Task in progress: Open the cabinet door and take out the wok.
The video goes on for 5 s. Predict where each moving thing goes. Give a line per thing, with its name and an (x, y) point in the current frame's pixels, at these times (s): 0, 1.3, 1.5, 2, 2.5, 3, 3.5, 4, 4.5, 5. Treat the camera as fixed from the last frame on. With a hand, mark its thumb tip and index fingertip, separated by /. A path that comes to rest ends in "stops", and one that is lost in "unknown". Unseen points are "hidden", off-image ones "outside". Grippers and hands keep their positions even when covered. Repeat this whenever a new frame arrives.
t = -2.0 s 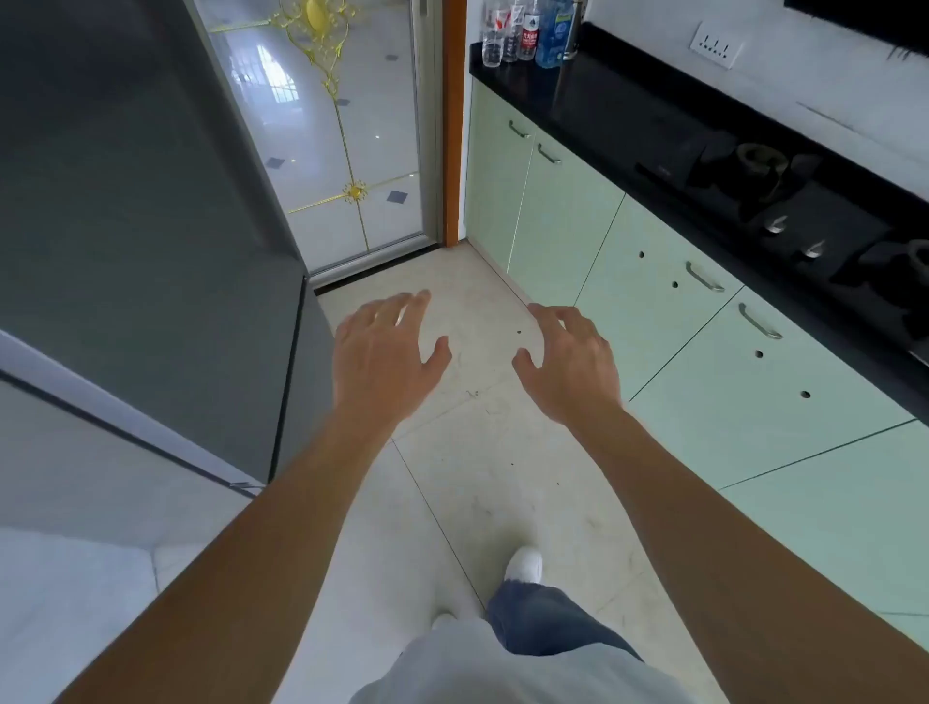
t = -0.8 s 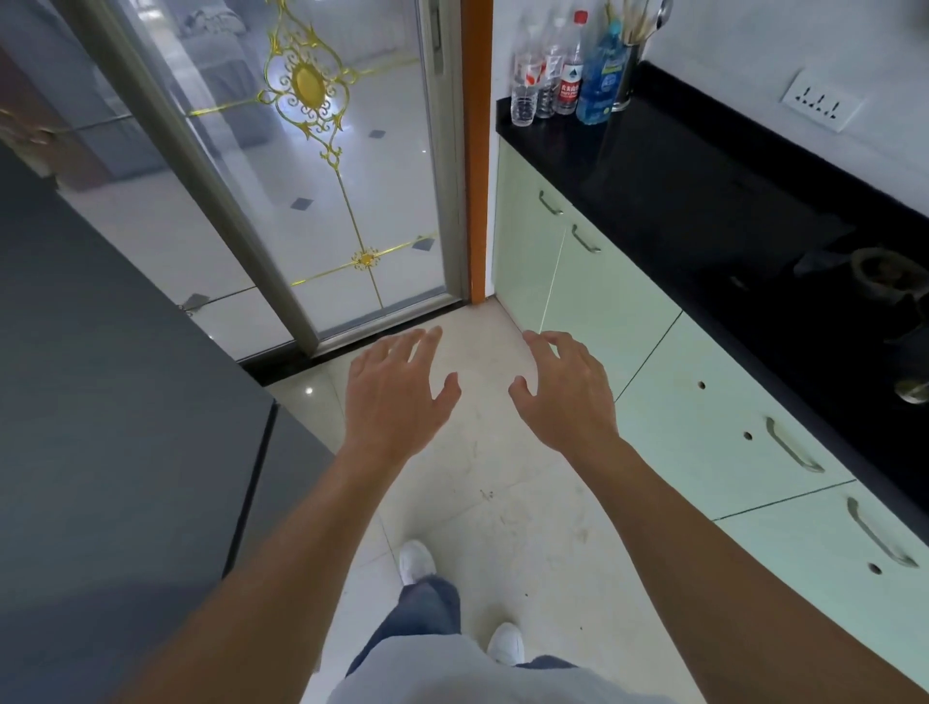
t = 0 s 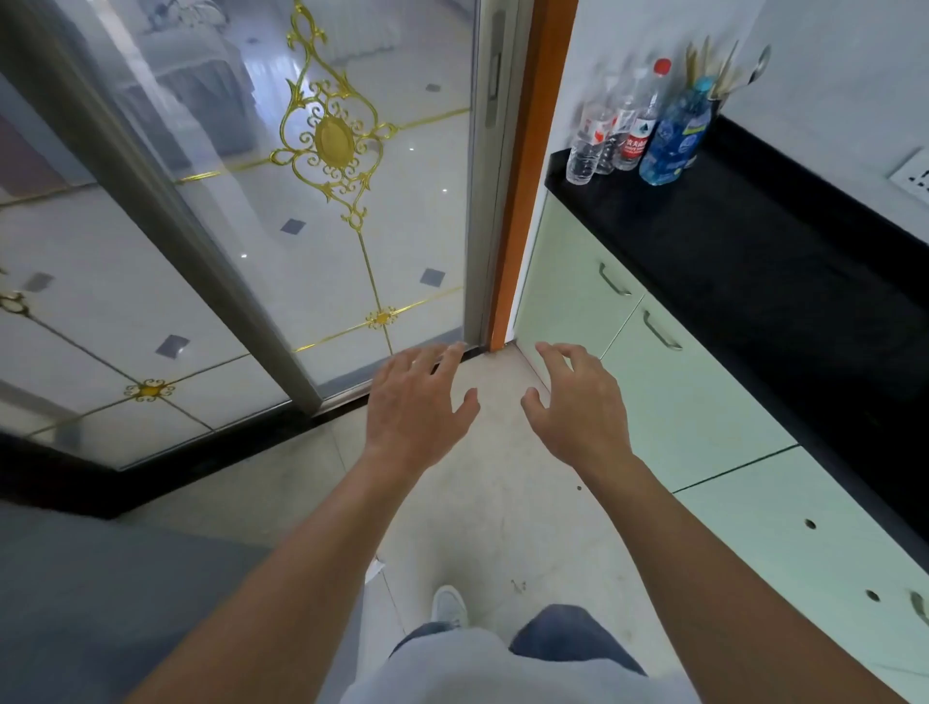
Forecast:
pale green cabinet door: (570, 287) (570, 287) (570, 287) (570, 287) (570, 287) (572, 289) (556, 293) (533, 290) (517, 291) (517, 288)
pale green cabinet door: (682, 399) (682, 399) (682, 399) (682, 399) (682, 399) (680, 407) (675, 415) (659, 454) (658, 485) (669, 489)
left hand: (471, 390)/(453, 346) (618, 213)/(618, 195) (629, 220)/(633, 210) (616, 259)/(625, 250) (602, 306)/(614, 296) (599, 314)/(618, 295) (567, 323)/(581, 305) (507, 321)/(526, 301) (493, 294)/(493, 281) (500, 299)/(534, 288)
right hand: (530, 389)/(543, 349) (648, 245)/(670, 232) (670, 257)/(697, 247) (643, 301)/(672, 290) (623, 336)/(648, 329) (629, 332)/(650, 329) (605, 343)/(621, 350) (570, 403)/(590, 414) (584, 445)/(614, 466) (570, 430)/(612, 414)

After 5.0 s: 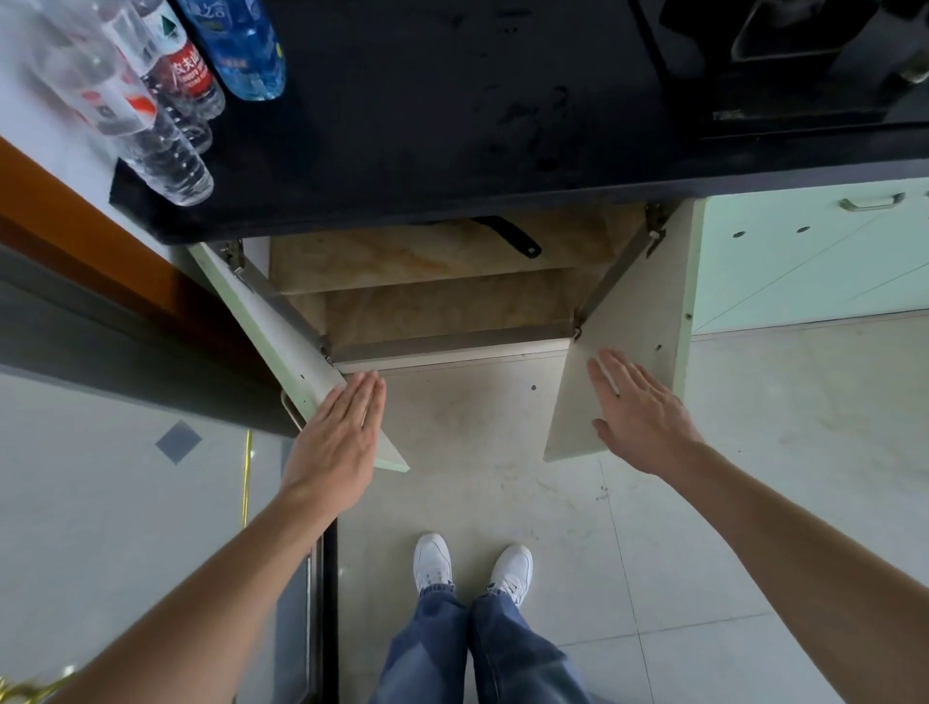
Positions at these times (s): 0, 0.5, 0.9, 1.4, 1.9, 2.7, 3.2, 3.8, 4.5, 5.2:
pale green cabinet door: (302, 363) (275, 376) (264, 376) (280, 382) stops
pale green cabinet door: (636, 331) (650, 339) (672, 338) (682, 370) stops
black wok with long handle: (486, 222) (486, 222) (486, 222) (486, 222) (486, 222) (484, 225) (462, 231) (467, 239) (466, 242) (480, 252)
left hand: (361, 436)/(378, 375) (339, 452)/(296, 398) (315, 456)/(280, 402) (379, 386)/(352, 337) (487, 294)/(461, 270) (496, 274)/(476, 255) (519, 284)/(509, 287) (509, 295)/(507, 300) (497, 289)/(496, 298) (508, 331)/(508, 339)
right hand: (602, 429)/(603, 366) (629, 420)/(654, 361) (649, 420)/(675, 364) (564, 370)/(591, 313) (540, 296)/(561, 254) (507, 260)/(513, 259) (508, 308)/(521, 298) (493, 318)/(486, 316) (485, 324)/(483, 332) (492, 366)/(493, 378)

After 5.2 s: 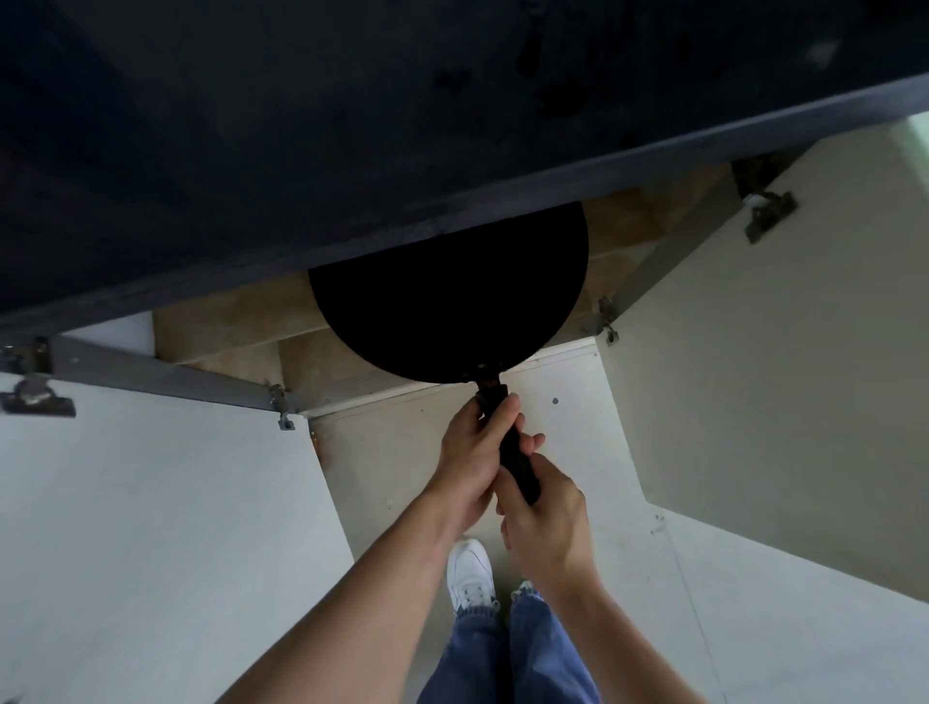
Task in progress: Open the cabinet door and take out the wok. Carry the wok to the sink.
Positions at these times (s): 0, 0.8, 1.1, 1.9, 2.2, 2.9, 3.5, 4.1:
black wok with long handle: (450, 287) (727, 554) outside hidden hidden hidden hidden hidden
left hand: (518, 404)/(520, 415) outside outside unknown
right hand: (500, 470)/(504, 495) outside outside unknown

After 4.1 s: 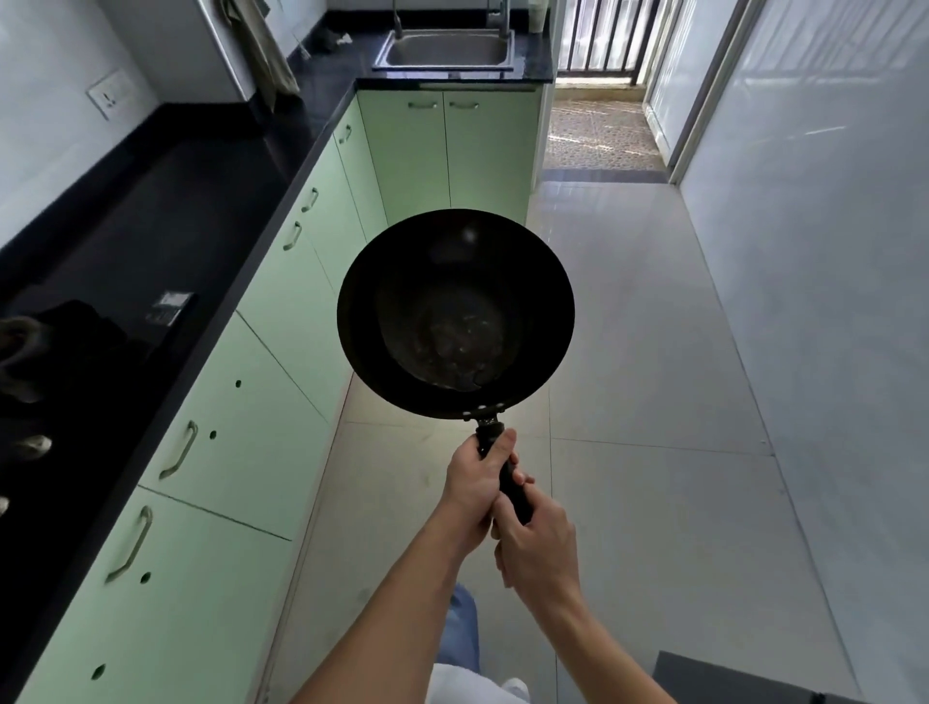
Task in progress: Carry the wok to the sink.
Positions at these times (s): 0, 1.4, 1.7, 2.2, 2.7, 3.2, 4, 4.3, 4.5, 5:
black wok with long handle: (456, 314) (468, 85) (478, 57) (465, 36) (448, 4) outside (452, 18) (452, 25) stops
left hand: (513, 434)/(511, 447) (495, 152)/(493, 159) (505, 118)/(503, 125) (493, 88)/(491, 92) (471, 51)/(468, 55) (472, 43)/(470, 46) (470, 50)/(467, 53) (463, 54)/(460, 57) (459, 56)/(456, 59) (455, 57)/(453, 60)
right hand: (494, 494)/(492, 517) (487, 166)/(486, 171) (499, 133)/(500, 136) (487, 101)/(487, 107) (464, 64)/(461, 66) (464, 41)/(463, 50) (461, 39)/(460, 61) (451, 53)/(451, 65) (449, 62)/(447, 68) (443, 53)/(444, 74)

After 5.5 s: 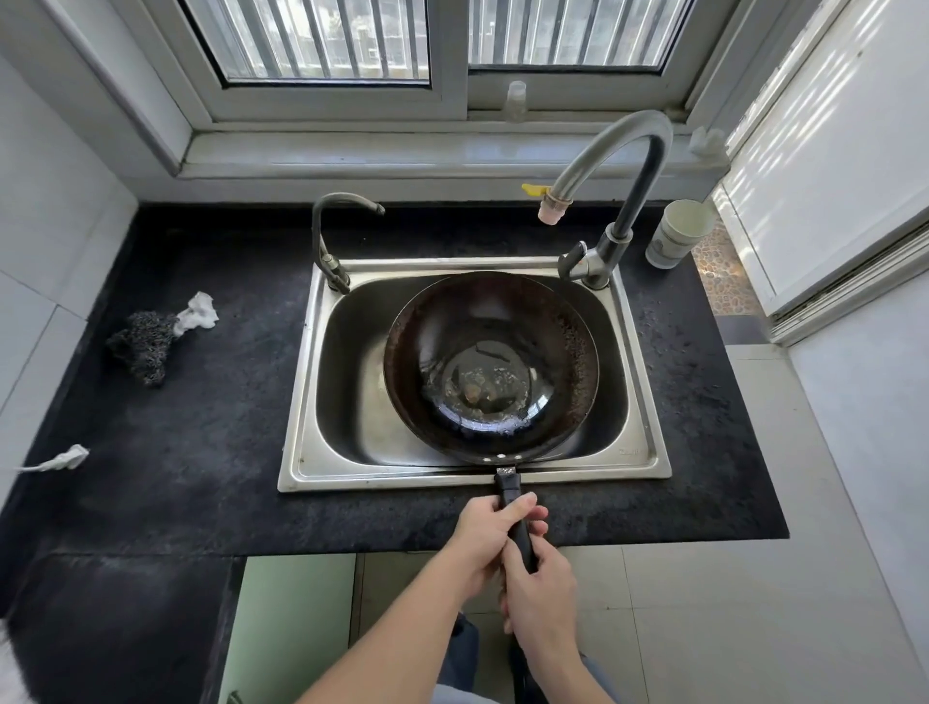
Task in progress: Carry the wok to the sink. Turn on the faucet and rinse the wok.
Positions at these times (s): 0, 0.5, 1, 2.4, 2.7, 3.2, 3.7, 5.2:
left hand: (533, 501)/(539, 516) (525, 496)/(537, 514) (523, 493)/(525, 516) (511, 494)/(507, 524) (511, 493)/(506, 520) (511, 493)/(506, 521) (511, 493)/(507, 520) (528, 493)/(531, 510)
right hand: (505, 543)/(496, 558) (500, 529)/(487, 543) (513, 548)/(518, 536) (572, 280)/(579, 235) (571, 284)/(574, 238) (570, 287)/(568, 240) (567, 296)/(569, 244) (500, 577)/(503, 561)

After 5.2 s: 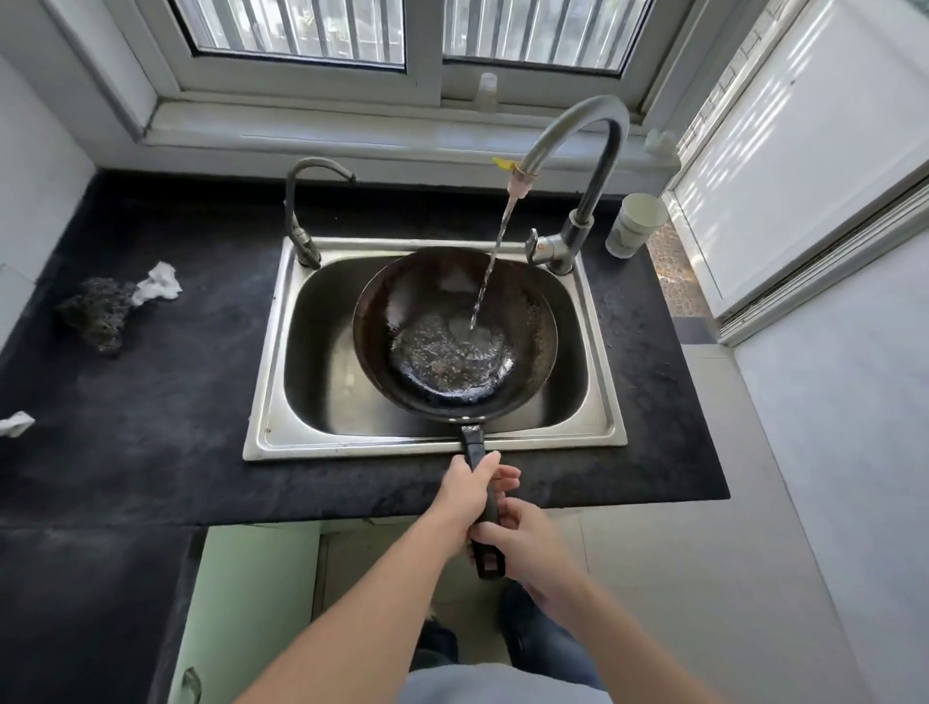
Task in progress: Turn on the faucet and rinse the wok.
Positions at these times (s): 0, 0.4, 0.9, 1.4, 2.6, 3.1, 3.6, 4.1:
black wok with long handle: (454, 335) (457, 338) (454, 340) (460, 339) (433, 351) (461, 331) (431, 348) (450, 325)
left hand: (495, 457)/(498, 476) (504, 457)/(501, 466) (503, 460)/(504, 468) (503, 458)/(508, 469) (501, 479)/(493, 492) (522, 448)/(519, 462) (507, 461)/(505, 477) (515, 439)/(512, 452)
right hand: (468, 533)/(470, 520) (468, 524)/(468, 506) (474, 496)/(470, 489) (471, 489)/(466, 497) (474, 525)/(472, 538) (502, 490)/(498, 500) (485, 506)/(482, 506) (494, 480)/(490, 484)

